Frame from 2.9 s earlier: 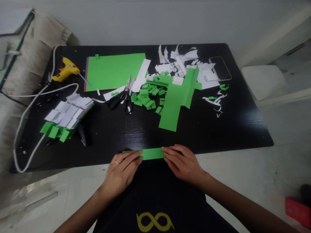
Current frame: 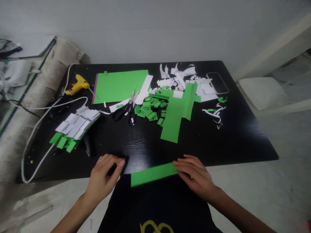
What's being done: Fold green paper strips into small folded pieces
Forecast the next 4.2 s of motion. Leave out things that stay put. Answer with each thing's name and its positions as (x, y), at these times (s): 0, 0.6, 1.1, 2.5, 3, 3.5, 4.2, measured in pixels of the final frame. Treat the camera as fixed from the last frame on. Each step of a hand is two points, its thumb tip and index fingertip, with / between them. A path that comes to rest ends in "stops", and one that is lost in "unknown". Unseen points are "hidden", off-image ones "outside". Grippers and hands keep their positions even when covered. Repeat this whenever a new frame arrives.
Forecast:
long folded green paper strip: (156, 173) (152, 115) (149, 124) (163, 126) (170, 113) (165, 114) (160, 124)
left hand: (122, 162)/(124, 165) (156, 124)/(150, 131) (139, 108)/(139, 113) (157, 130)/(155, 135) (149, 122)/(147, 131) (157, 125)/(154, 127) (155, 132)/(155, 124)
right hand: (179, 169)/(175, 169) (155, 131)/(159, 131) (149, 138)/(150, 141) (160, 114)/(162, 118) (175, 97)/(177, 102) (163, 118)/(161, 111) (164, 128)/(162, 118)

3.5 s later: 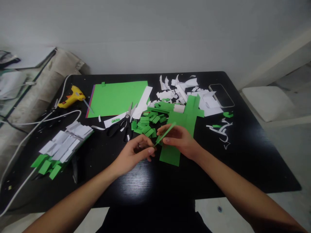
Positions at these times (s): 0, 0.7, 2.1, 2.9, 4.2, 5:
long folded green paper strip: (164, 135) (159, 144) (154, 131) stops
left hand: (155, 148)/(152, 148) (153, 154)/(153, 143) (142, 137)/(138, 124) (143, 142)/(139, 127) (144, 140)/(142, 127) (141, 136)/(142, 132)
right hand: (162, 140)/(160, 131) (163, 150)/(161, 137) (167, 138)/(169, 125) (167, 138)/(171, 128) (167, 136)/(170, 130) (169, 136)/(172, 128)

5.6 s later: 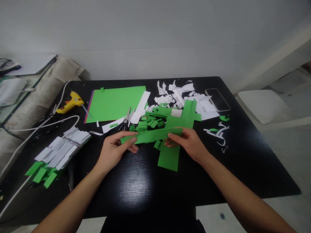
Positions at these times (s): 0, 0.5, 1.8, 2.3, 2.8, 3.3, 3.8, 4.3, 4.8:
long folded green paper strip: (152, 135) (150, 135) (160, 168) (159, 169) (156, 175) (154, 174) (154, 173) (156, 171) (156, 168)
left hand: (137, 139)/(138, 134) (129, 139)/(132, 138) (148, 147)/(144, 154) (149, 146)/(144, 158) (155, 157)/(147, 167) (153, 156)/(148, 166) (152, 156)/(147, 167) (156, 159)/(151, 168) (156, 158)/(151, 167)
right hand: (168, 135)/(168, 137) (176, 139)/(167, 135) (145, 158)/(146, 159) (147, 155)/(147, 161) (148, 149)/(152, 154) (147, 153)/(152, 154) (148, 152)/(152, 156) stops

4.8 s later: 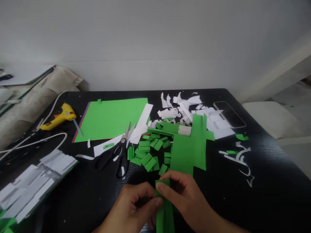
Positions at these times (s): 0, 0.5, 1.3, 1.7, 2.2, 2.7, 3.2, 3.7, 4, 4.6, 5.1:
long folded green paper strip: (165, 216) (166, 214) (168, 217) (169, 229) outside outside outside outside outside (168, 222) (164, 210)
left hand: (163, 198)/(156, 212) (164, 201)/(155, 212) (154, 190)/(158, 191) (151, 189)/(157, 194) (153, 189)/(158, 192) (150, 182)/(155, 183) (154, 189)/(152, 197) (153, 187)/(152, 196) (150, 184)/(148, 193) (142, 173)/(140, 181) (154, 182)/(147, 195)
right hand: (154, 187)/(158, 190) (154, 186)/(160, 191) (153, 203)/(158, 197) (151, 204)/(156, 200) (153, 203)/(156, 198) (154, 199)/(157, 198) (152, 204)/(157, 200) (155, 193)/(157, 198) (152, 203)/(154, 207) (151, 204)/(152, 210) (152, 199)/(154, 208)

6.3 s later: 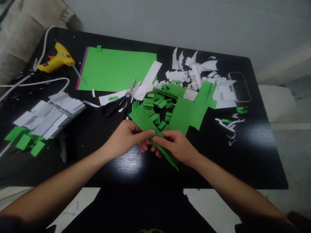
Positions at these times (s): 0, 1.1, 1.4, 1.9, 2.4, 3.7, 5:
long folded green paper strip: (154, 134) (147, 128) (146, 127) (144, 125) (138, 120) (131, 117) (124, 115)
left hand: (156, 133)/(149, 143) (154, 133)/(150, 142) (153, 133)/(149, 143) (151, 129)/(147, 138) (147, 126)/(144, 135) (151, 130)/(147, 137) (150, 126)/(146, 137)
right hand: (151, 138)/(151, 145) (152, 139)/(152, 146) (151, 140)/(152, 146) (153, 136)/(153, 145) (154, 135)/(154, 144) (154, 136)/(156, 142) (157, 133)/(157, 139)

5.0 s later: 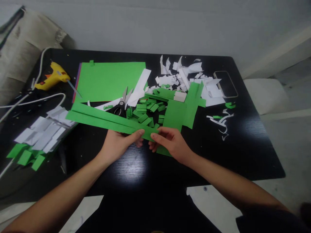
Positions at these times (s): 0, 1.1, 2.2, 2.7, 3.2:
long folded green paper strip: (118, 123) (153, 149) (135, 134) (130, 121) (138, 115)
left hand: (144, 131)/(141, 141) (145, 132)/(141, 136) (111, 110)/(108, 114) (107, 105)/(101, 114) (120, 118)/(119, 110)
right hand: (150, 136)/(152, 142) (145, 145)/(150, 149) (145, 146)/(151, 150) (151, 134)/(154, 138) (161, 125)/(164, 118)

